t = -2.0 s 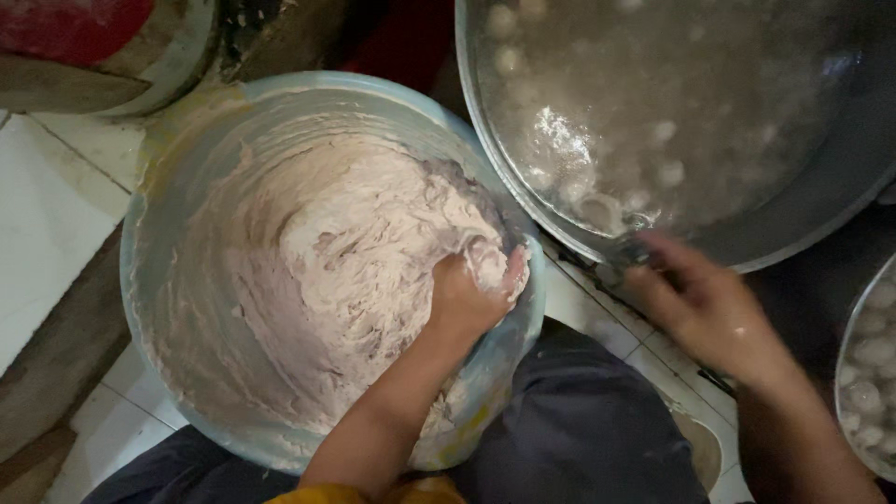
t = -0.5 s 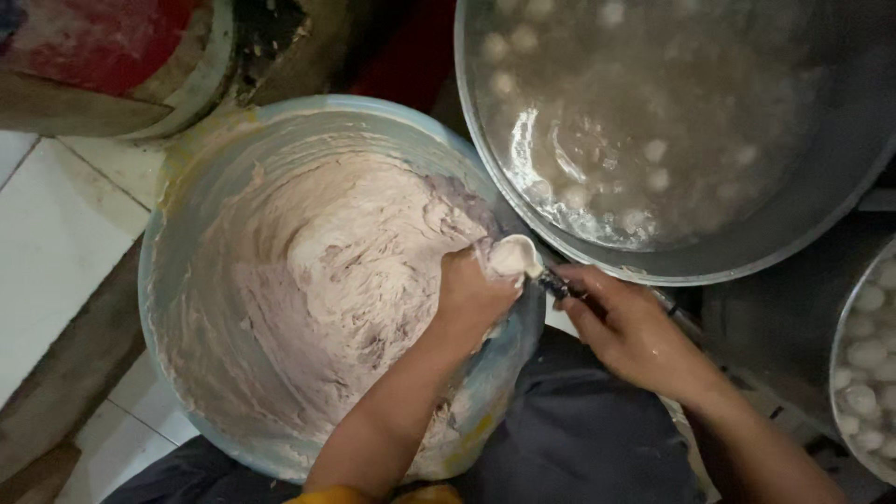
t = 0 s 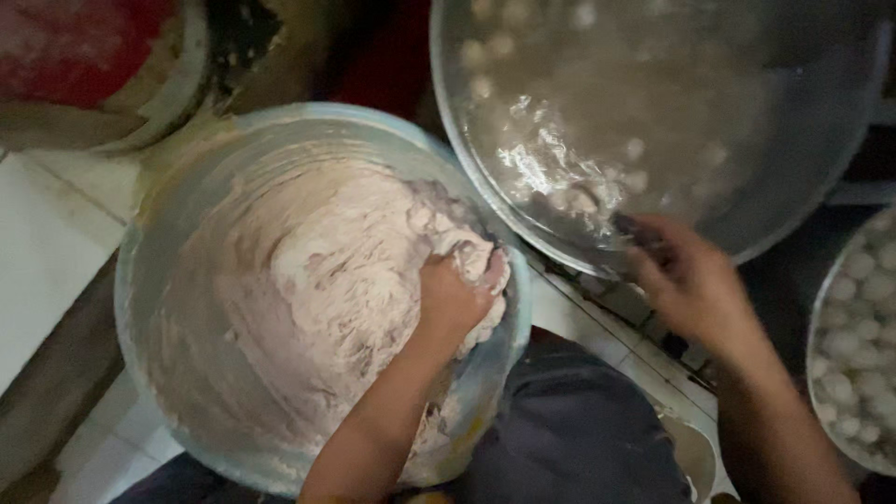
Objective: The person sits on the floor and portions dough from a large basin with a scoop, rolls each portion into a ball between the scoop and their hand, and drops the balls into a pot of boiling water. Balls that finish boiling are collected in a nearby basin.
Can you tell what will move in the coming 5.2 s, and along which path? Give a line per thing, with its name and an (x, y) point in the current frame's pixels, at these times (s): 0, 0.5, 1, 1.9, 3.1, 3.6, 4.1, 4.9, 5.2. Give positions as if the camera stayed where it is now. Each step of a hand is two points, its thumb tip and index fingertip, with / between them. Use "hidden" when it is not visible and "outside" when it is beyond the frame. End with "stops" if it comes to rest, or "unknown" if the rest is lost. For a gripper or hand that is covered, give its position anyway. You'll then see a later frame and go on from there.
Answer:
small white scoop with black handle: (610, 217) (525, 284) (628, 215) (611, 164) (526, 254) (555, 231) (531, 244) (511, 271) (541, 210)
mass of pale pink dough: (350, 280) (351, 288) (352, 285) (372, 285) (339, 284) (345, 284) (344, 280) (342, 281) (362, 284)
left hand: (502, 254)/(480, 249) (519, 270)/(500, 266) (501, 266)/(490, 267) (445, 385)/(407, 389) (493, 256)/(465, 253) (498, 250)/(480, 256) (501, 262)/(472, 252) (497, 262)/(490, 254) (457, 234)/(426, 234)
right hand: (637, 259)/(635, 219) (554, 310)/(538, 287) (634, 256)/(633, 222) (613, 203)/(615, 162) (563, 285)/(541, 259) (582, 266)/(573, 230) (559, 280)/(545, 246) (534, 305)/(521, 268) (566, 243)/(551, 209)

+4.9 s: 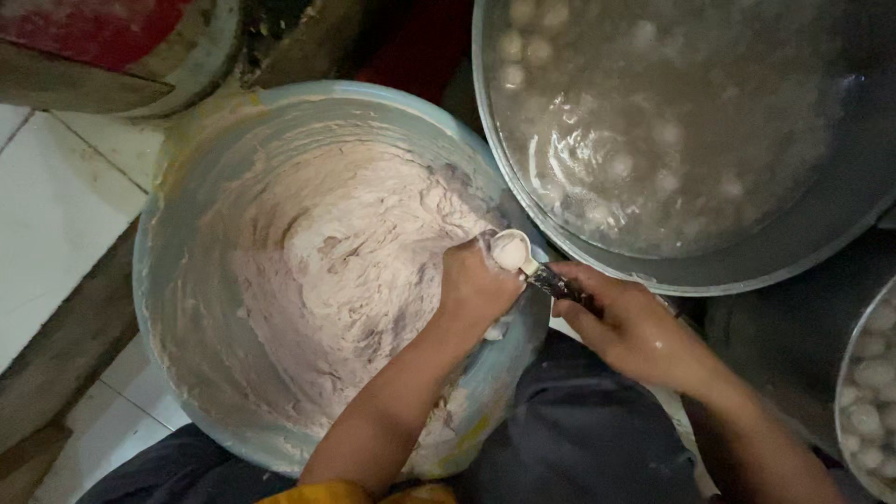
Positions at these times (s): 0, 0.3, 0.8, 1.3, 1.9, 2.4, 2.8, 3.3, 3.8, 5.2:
small white scoop with black handle: (535, 270) (569, 210) (639, 119) (528, 266) (579, 218) (568, 208) (595, 208) (562, 243) (664, 176) (701, 329)
mass of pale pink dough: (358, 266) (380, 276) (370, 274) (362, 265) (370, 260) (358, 265) (344, 267) (380, 279) (382, 292) (431, 340)
left hand: (518, 259)/(511, 250) (479, 227)/(446, 225) (510, 235)/(499, 230) (520, 247)/(507, 240) (516, 238)/(500, 244) (517, 248)/(487, 245) (513, 245)/(498, 242) (468, 232)/(443, 242) (459, 301)/(437, 296) (385, 335)/(392, 330)
right hand: (556, 308)/(545, 269) (594, 245)/(580, 209) (642, 179)/(646, 150) (559, 300)/(544, 265) (597, 260)/(597, 223) (596, 255)/(580, 210) (604, 248)/(602, 206) (581, 283)/(571, 240) (664, 211)/(678, 176) (696, 349)/(705, 317)

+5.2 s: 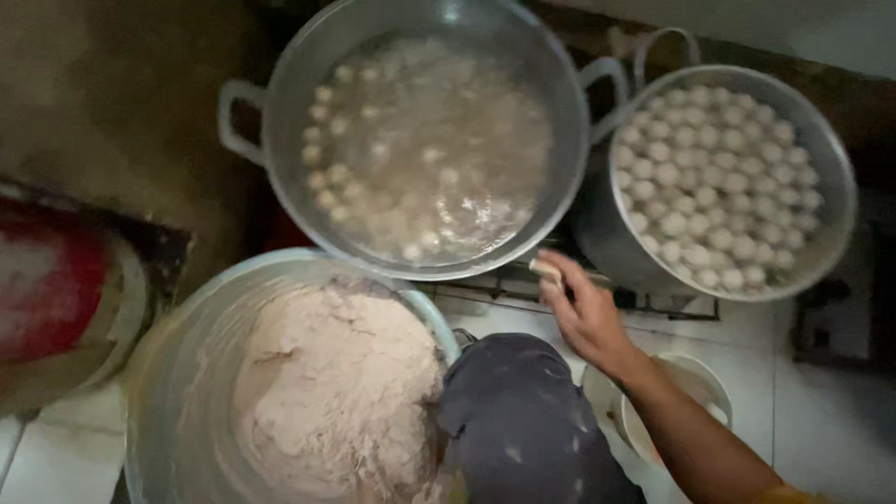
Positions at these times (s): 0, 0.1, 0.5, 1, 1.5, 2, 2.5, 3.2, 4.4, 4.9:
small white scoop with black handle: (546, 272) (568, 296) (676, 288) (562, 411) outside (405, 440) (472, 425) (456, 363) (487, 319) (475, 327)
mass of pale pink dough: (343, 392) (343, 392) (343, 392) (343, 392) (321, 433) (312, 425) (326, 429) (316, 457) (343, 382) (332, 400)
left hand: (385, 441)/(392, 434) (375, 444)/(379, 437) (372, 416)/(370, 409) (385, 421)/(382, 415) (418, 435)/(415, 435) (449, 413)/(443, 419) (444, 428)/(440, 415) (360, 503)/(360, 497) (264, 258)/(265, 258) (198, 388)/(208, 387)
right hand: (550, 286)/(545, 263) (567, 304)/(557, 282) (673, 297)/(666, 272) outside outside (387, 453)/(391, 455) (475, 450)/(472, 438) (449, 379)/(442, 368) (470, 346)/(475, 334) (460, 352)/(465, 345)

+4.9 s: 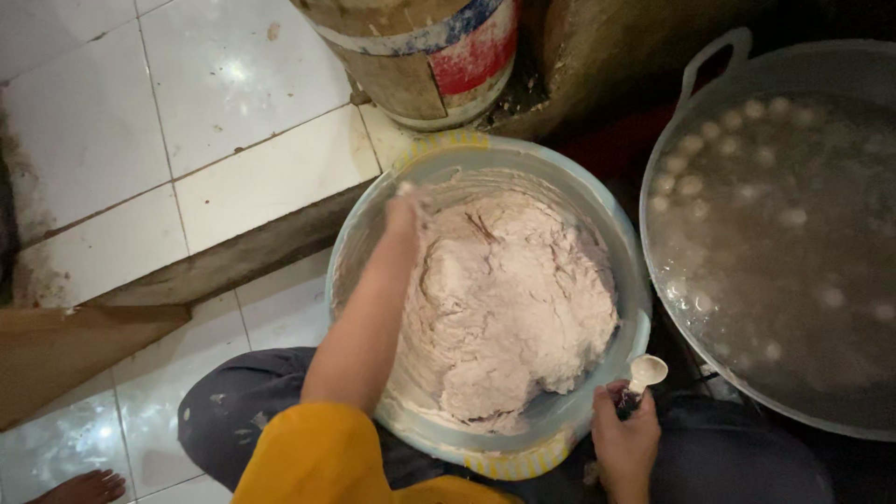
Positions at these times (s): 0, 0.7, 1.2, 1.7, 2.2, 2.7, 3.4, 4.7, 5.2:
small white scoop with black handle: (634, 391) (614, 388) (610, 384) (620, 389) (614, 383) (612, 380) (705, 369) (742, 324) (638, 356)
mass of pale pink dough: (507, 305) (521, 302) (537, 323) (530, 321) (528, 318) (516, 328) (501, 331) (558, 282) (614, 262)
left hand: (425, 190)/(426, 195) (434, 209)/(428, 202) (433, 369)/(431, 366) (429, 253)/(423, 246) (534, 282)/(526, 276) (405, 338)/(393, 326) (479, 333)/(471, 323) (627, 347)/(633, 336) (614, 346)/(600, 327)
right hand: (600, 389)/(608, 389) (588, 387)/(598, 384) (583, 380)/(591, 382) (591, 384)/(597, 384) (586, 379)/(594, 379) (582, 378)/(590, 381) (668, 372)/(672, 366) (754, 364)/(756, 336) (661, 391)/(654, 349)

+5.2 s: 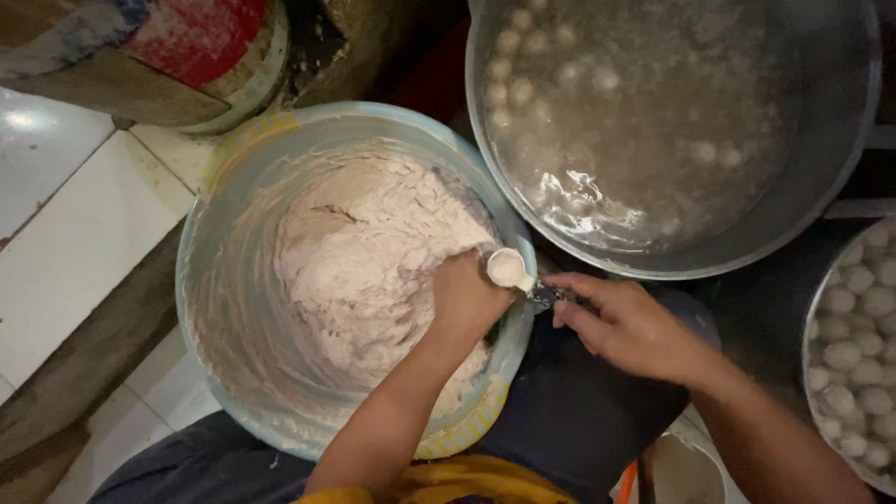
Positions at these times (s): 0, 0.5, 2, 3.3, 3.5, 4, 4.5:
small white scoop with black handle: (531, 286) (618, 224) (576, 241) (631, 220) (590, 247) (577, 234) (640, 192)
left hand: (512, 279)/(494, 266) (514, 265)/(504, 260) (484, 234)/(455, 231) (514, 255)/(491, 253) (522, 260)/(507, 262) (471, 205)/(441, 217) (502, 247)/(494, 249)
right hand: (560, 312)/(542, 271) (630, 260)/(635, 230) (598, 272)/(583, 240) (650, 246)/(655, 212) (610, 282)/(604, 245) (598, 261)/(586, 231) (654, 229)/(652, 206)

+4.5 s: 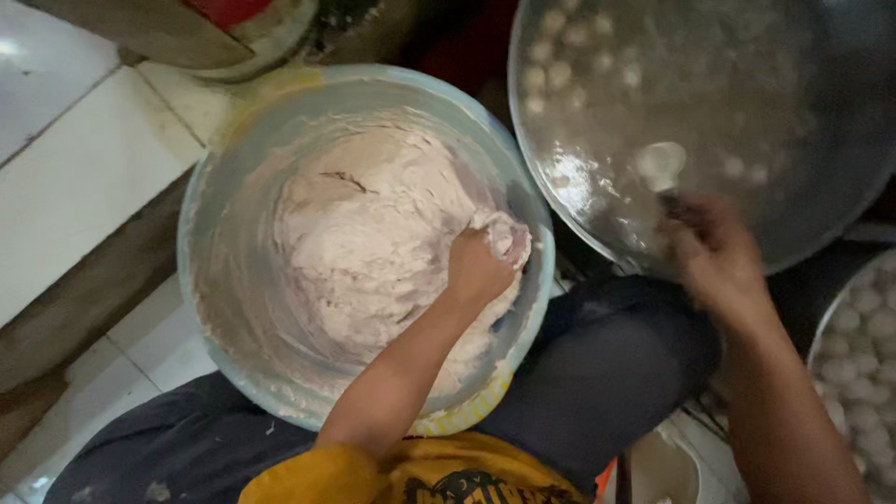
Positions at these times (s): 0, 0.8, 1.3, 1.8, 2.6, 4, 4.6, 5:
small white scoop with black handle: (666, 193) (659, 223) (555, 277) (673, 217) (600, 183) (645, 194) (564, 238) (611, 202)
left hand: (520, 235)/(510, 236) (528, 249)/(518, 241) (546, 269)/(533, 258) (533, 259)/(517, 253) (407, 239)/(398, 242) (529, 235)/(513, 236) (530, 244)/(502, 237) (521, 239)/(509, 238)
right hand: (676, 232)/(675, 209) (668, 250)/(675, 214) (574, 306)/(562, 272) (668, 252)/(675, 213) (610, 210)/(599, 208) (651, 218)/(657, 185) (587, 268)/(571, 230) (615, 230)/(620, 193)

